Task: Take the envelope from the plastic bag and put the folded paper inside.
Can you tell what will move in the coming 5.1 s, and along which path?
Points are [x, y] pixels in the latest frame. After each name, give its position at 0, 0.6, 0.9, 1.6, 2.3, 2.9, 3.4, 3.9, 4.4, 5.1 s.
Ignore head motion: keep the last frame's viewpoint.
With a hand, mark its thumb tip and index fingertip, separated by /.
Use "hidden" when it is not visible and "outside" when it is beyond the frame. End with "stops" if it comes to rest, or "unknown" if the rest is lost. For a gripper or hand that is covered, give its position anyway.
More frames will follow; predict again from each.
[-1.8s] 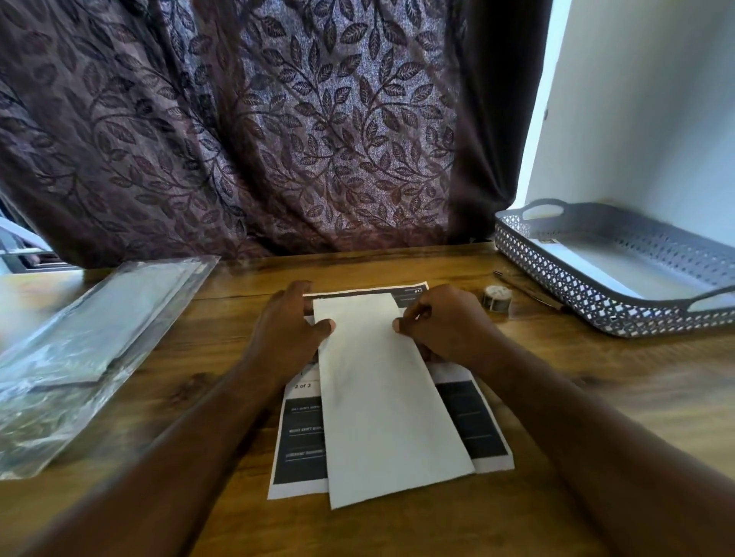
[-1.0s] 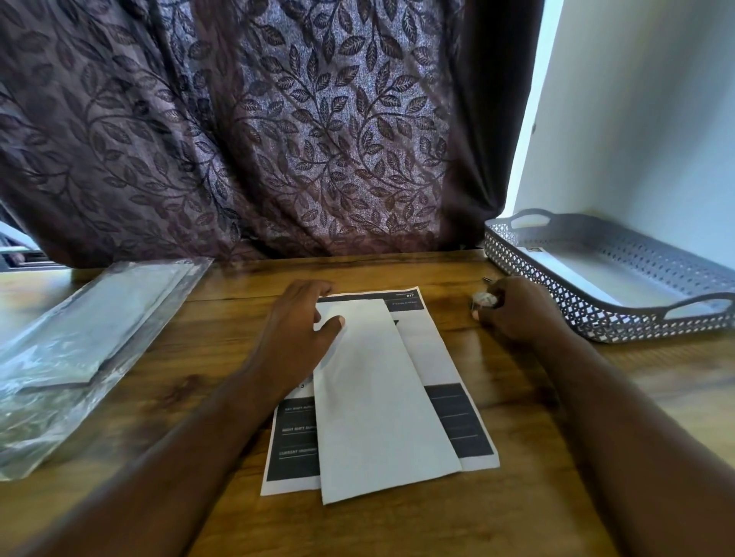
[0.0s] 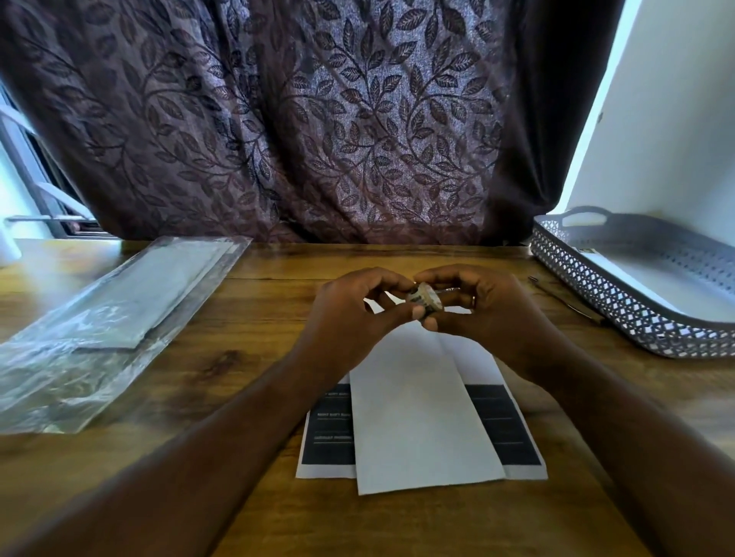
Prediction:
long white envelope: [413, 386] [413, 386] [413, 386] [413, 386] [413, 386] [408, 381] [401, 390] [434, 433] [437, 444] [437, 443]
small roll of stamps: [425, 300] [424, 297] [425, 293] [481, 295] hidden hidden [520, 308] stops
small postage stamp: hidden hidden [408, 284] [380, 269] [430, 315] [445, 304] [442, 314] [440, 316] [418, 319] [407, 324]
left hand: [418, 305]/[413, 285] [403, 291]/[402, 288] [397, 283]/[397, 283] [367, 268]/[373, 276] [407, 312]/[413, 311] [376, 303]/[370, 274] [397, 287]/[390, 280] [397, 316]/[397, 311] [399, 326]/[402, 320] [397, 322]/[400, 315]
right hand: [424, 326]/[418, 281] [423, 321]/[427, 269] [429, 316]/[428, 272] [476, 308]/[488, 269] [441, 285]/[445, 315] [444, 304]/[451, 320] [445, 313]/[449, 325] [441, 312]/[442, 322] [419, 315]/[430, 326] [411, 316]/[423, 325]

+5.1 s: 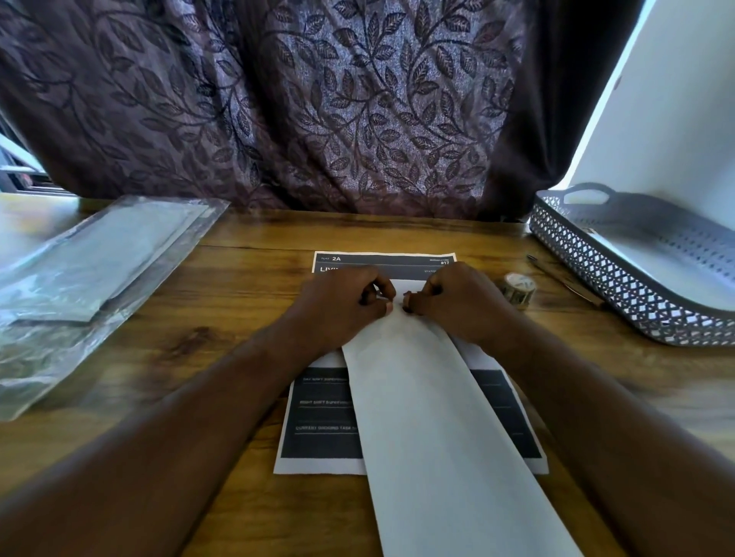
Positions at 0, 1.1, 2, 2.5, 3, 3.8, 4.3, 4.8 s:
long white envelope: [427, 431] [426, 435] [422, 436] [415, 436] [449, 426] [443, 424] [444, 416] [432, 362]
small postage stamp: [399, 302] [400, 311] [410, 309] [411, 311] [410, 301] [407, 308] [405, 308] [391, 248]
left hand: [389, 300]/[393, 292] [405, 301]/[403, 300] [412, 314]/[414, 303] [403, 313]/[419, 307] [390, 317]/[418, 304] [390, 324]/[407, 314] [382, 309]/[364, 284] [353, 250]/[349, 268]
right hand: [404, 293]/[416, 304] [401, 305]/[424, 304] [413, 294]/[434, 304] [420, 311]/[432, 304] [413, 291]/[438, 299] [427, 307]/[431, 305] [416, 319]/[430, 302] [425, 290]/[433, 297]

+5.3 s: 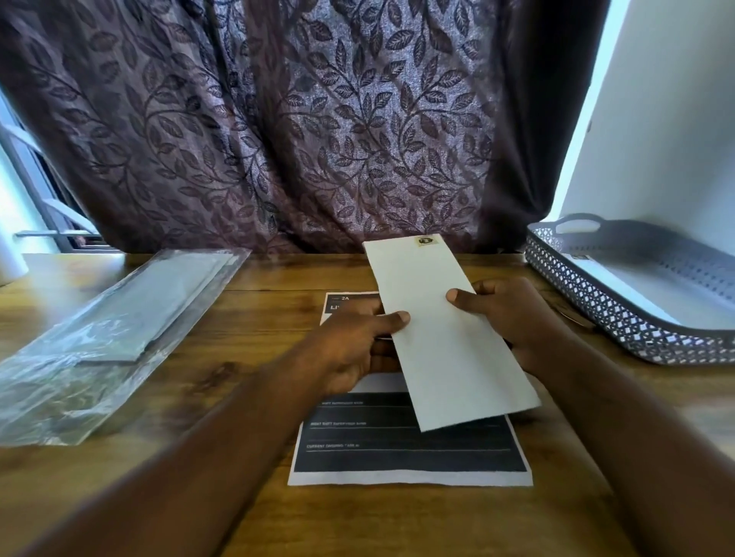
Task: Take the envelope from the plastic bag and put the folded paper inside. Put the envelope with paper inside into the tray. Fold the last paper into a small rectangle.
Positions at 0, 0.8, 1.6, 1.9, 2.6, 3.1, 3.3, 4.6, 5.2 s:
long white envelope: [443, 325] [496, 268] [652, 279] [636, 276] [621, 288] stops
small postage stamp: [425, 240] [449, 202] [599, 240] [587, 235] [581, 253] stops
left hand: [405, 315]/[413, 307] [485, 335]/[488, 334] [635, 430]/[635, 424] [636, 433]/[638, 423] [628, 428]/[642, 426] [488, 341]/[500, 333] [399, 320]/[410, 315] [310, 287]/[307, 277] [327, 292]/[333, 284]
right hand: [446, 295]/[448, 306] [585, 314]/[569, 305] [726, 291]/[729, 289] [715, 285]/[716, 297] [711, 280]/[692, 282] [499, 324]/[497, 337] [438, 340]/[438, 324] [411, 338]/[425, 317] [447, 291]/[439, 286]

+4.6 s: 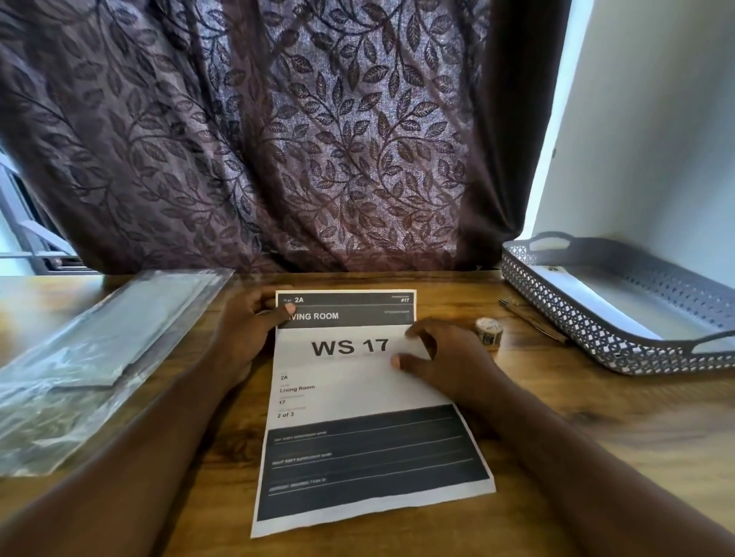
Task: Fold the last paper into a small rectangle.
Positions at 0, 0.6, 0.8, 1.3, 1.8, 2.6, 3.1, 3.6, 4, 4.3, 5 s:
printed paper sheet (WS 17): [358, 390] [366, 387] [366, 388] [367, 396] [370, 404] [354, 406] [327, 422] [355, 395] [367, 389] [367, 381] [358, 376]
left hand: [294, 306]/[290, 296] [310, 311]/[316, 302] [313, 320]/[320, 307] [298, 303]/[316, 319] [328, 328]/[330, 329] [317, 323]/[320, 323] [376, 328]/[376, 326] [324, 310]/[326, 313] [295, 309]/[299, 314] [301, 305]/[301, 307] [282, 311]/[306, 320]
right hand: [393, 355]/[407, 334] [428, 308]/[420, 303] [426, 318]/[423, 306] [445, 311]/[420, 322] [397, 317]/[392, 302] [417, 322]/[417, 333] [389, 323]/[389, 323] [419, 313]/[418, 314] [430, 308]/[434, 313] [420, 327]/[420, 312] [434, 323]/[418, 319]

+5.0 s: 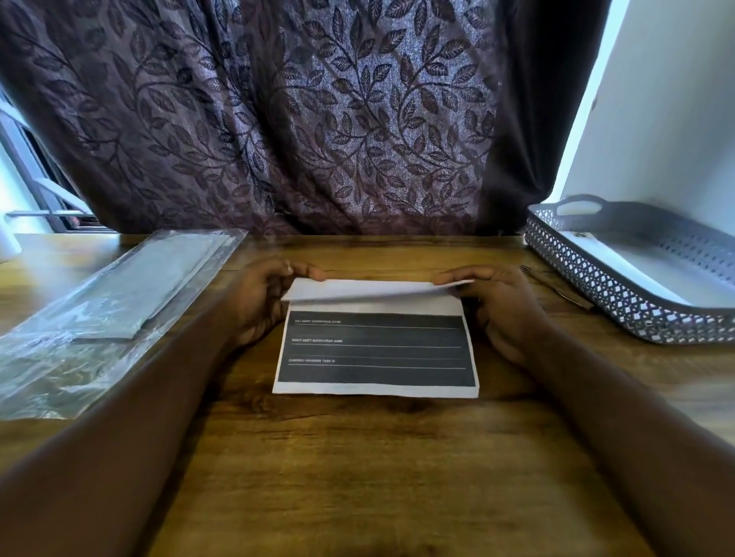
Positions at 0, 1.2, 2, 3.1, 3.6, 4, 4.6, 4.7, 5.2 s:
printed paper sheet (WS 17): [377, 333] [391, 362] [338, 355] [380, 329] [368, 290] [375, 269] [403, 263] [402, 258] [440, 253]
left hand: [296, 270]/[321, 280] [357, 301]/[360, 297] [377, 294]/[383, 285] [315, 278]/[304, 286] [308, 265]/[319, 250] [307, 259]/[322, 250] [359, 287]/[366, 264] [370, 282]/[374, 258] [386, 286]/[387, 262]
right hand: [453, 286]/[437, 282] [394, 301]/[393, 313] [403, 295]/[401, 292] [451, 277]/[448, 280] [461, 269]/[447, 263] [426, 286]/[426, 262] [461, 252]/[451, 250] [467, 243]/[441, 243] [392, 291]/[383, 276]

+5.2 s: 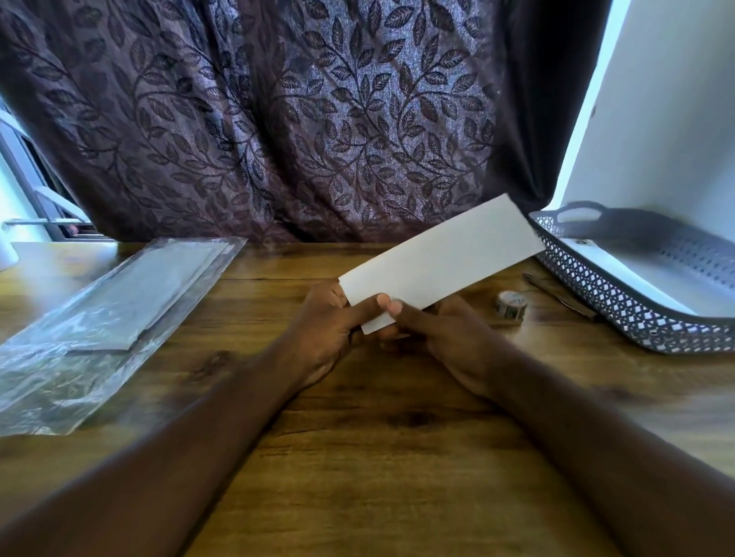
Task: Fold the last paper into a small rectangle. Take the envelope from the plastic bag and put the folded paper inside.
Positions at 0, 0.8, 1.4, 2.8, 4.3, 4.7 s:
printed paper sheet (WS 17): [442, 262] [412, 278] [368, 259] [369, 269] [360, 330] [360, 330]
clear plastic bag of envelopes: [122, 315] [122, 315] [122, 315] [122, 315] [80, 324] [94, 313]
left hand: [388, 296]/[388, 271] [366, 307]/[372, 281] [327, 260]/[335, 255] [289, 244]/[300, 246] outside outside
right hand: [393, 301]/[384, 285] [474, 255]/[456, 254] [432, 285]/[425, 275] [433, 287]/[419, 282] [8, 426]/outside [42, 393]/[58, 354]

